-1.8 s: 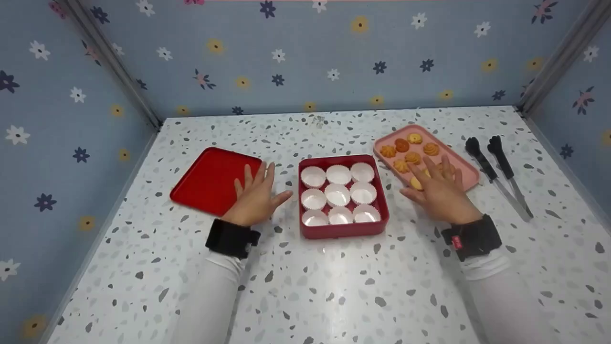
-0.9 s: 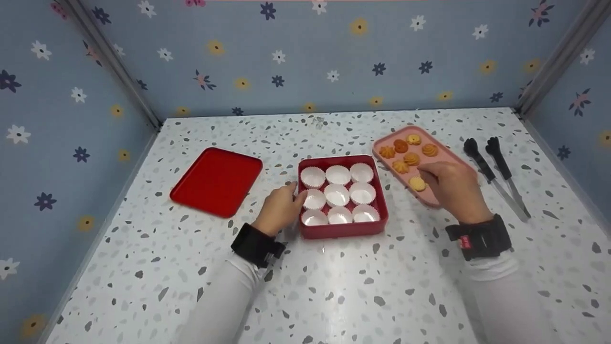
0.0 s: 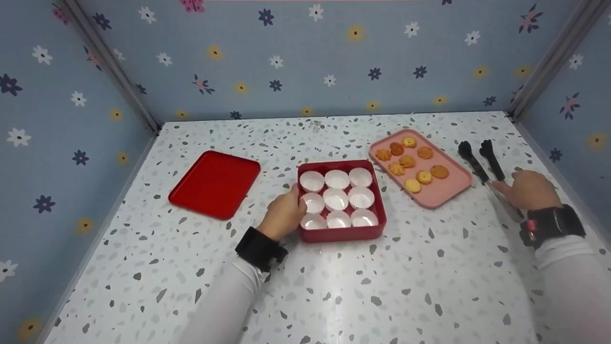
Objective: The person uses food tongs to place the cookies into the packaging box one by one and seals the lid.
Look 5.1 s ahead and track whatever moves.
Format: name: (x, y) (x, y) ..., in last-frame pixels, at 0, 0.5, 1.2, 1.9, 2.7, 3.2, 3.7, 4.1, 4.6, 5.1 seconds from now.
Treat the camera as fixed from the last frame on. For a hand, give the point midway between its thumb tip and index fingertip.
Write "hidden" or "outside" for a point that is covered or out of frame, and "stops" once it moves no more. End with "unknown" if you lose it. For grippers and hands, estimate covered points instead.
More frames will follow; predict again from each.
red box with white paper cups: (340, 201) (348, 213) (363, 228) stops
black-tipped metal tongs: (494, 180) (494, 179) (463, 159) (430, 137) (405, 138) (405, 138) (409, 139) (407, 141) (409, 138) (404, 141)
left hand: (296, 186) (300, 198) (312, 209) (313, 195) stops
right hand: (495, 175) (489, 192) unknown

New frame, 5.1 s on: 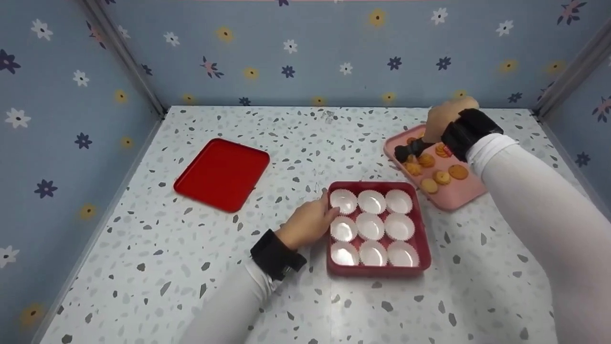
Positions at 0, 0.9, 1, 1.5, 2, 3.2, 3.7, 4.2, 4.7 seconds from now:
black-tipped metal tongs: (429, 140) (427, 138) (427, 139) (430, 136) (433, 133) (380, 172) (366, 180) (365, 183) (377, 171)
right hand: (427, 136) (426, 131) (427, 130) (431, 127) (435, 124) (383, 172) (368, 177) (366, 181) (383, 169)

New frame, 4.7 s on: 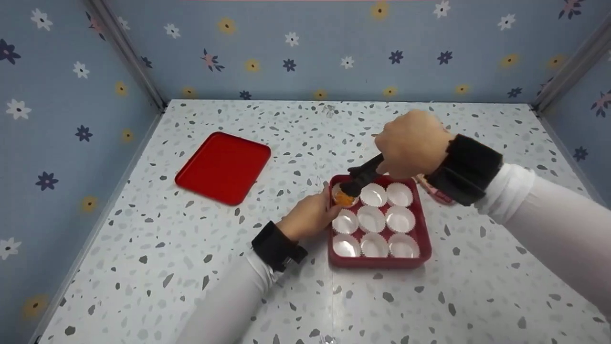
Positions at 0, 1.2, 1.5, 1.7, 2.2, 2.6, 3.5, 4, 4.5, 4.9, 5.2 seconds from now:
black-tipped metal tongs: (380, 164) (451, 135) (450, 135) (449, 134) (451, 127) (447, 129) (454, 130) (460, 128) (457, 141) (441, 177) (429, 187)
right hand: (386, 162) (448, 139) (445, 139) (444, 138) (445, 133) (442, 131) (450, 136) (456, 134) (456, 150) (437, 181) (425, 190)

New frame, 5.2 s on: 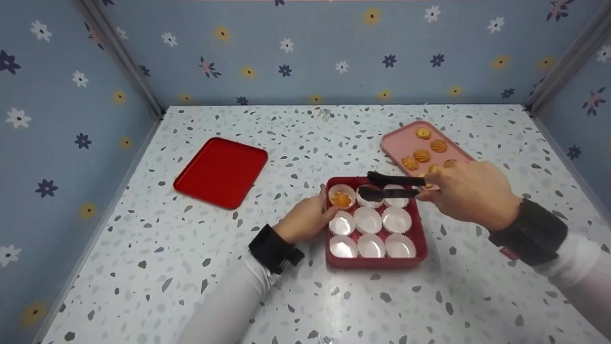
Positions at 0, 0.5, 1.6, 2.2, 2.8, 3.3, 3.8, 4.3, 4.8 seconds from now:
black-tipped metal tongs: (423, 187) (415, 192) (414, 195) (415, 194) (451, 150) (479, 135) (465, 139) stops
right hand: (419, 190) (409, 192) (410, 194) (411, 194) (446, 152) (472, 135) (458, 139) (454, 143) (454, 143)

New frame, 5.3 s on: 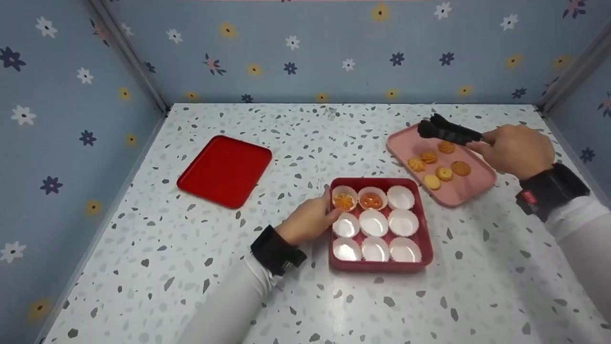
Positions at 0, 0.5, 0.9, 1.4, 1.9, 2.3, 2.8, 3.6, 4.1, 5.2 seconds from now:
black-tipped metal tongs: (475, 140) (461, 167) (454, 194) (454, 195) (449, 197) (451, 196) (468, 163) (474, 169) (467, 174) (467, 168)
yellow cookie with dark specks: (430, 126) (402, 157) (396, 189) (399, 193) (398, 195) (399, 202) stops
right hand: (465, 139) (455, 168) (445, 191) (451, 198) (447, 198) (448, 197) (464, 163) (464, 166) (457, 172) (457, 168)

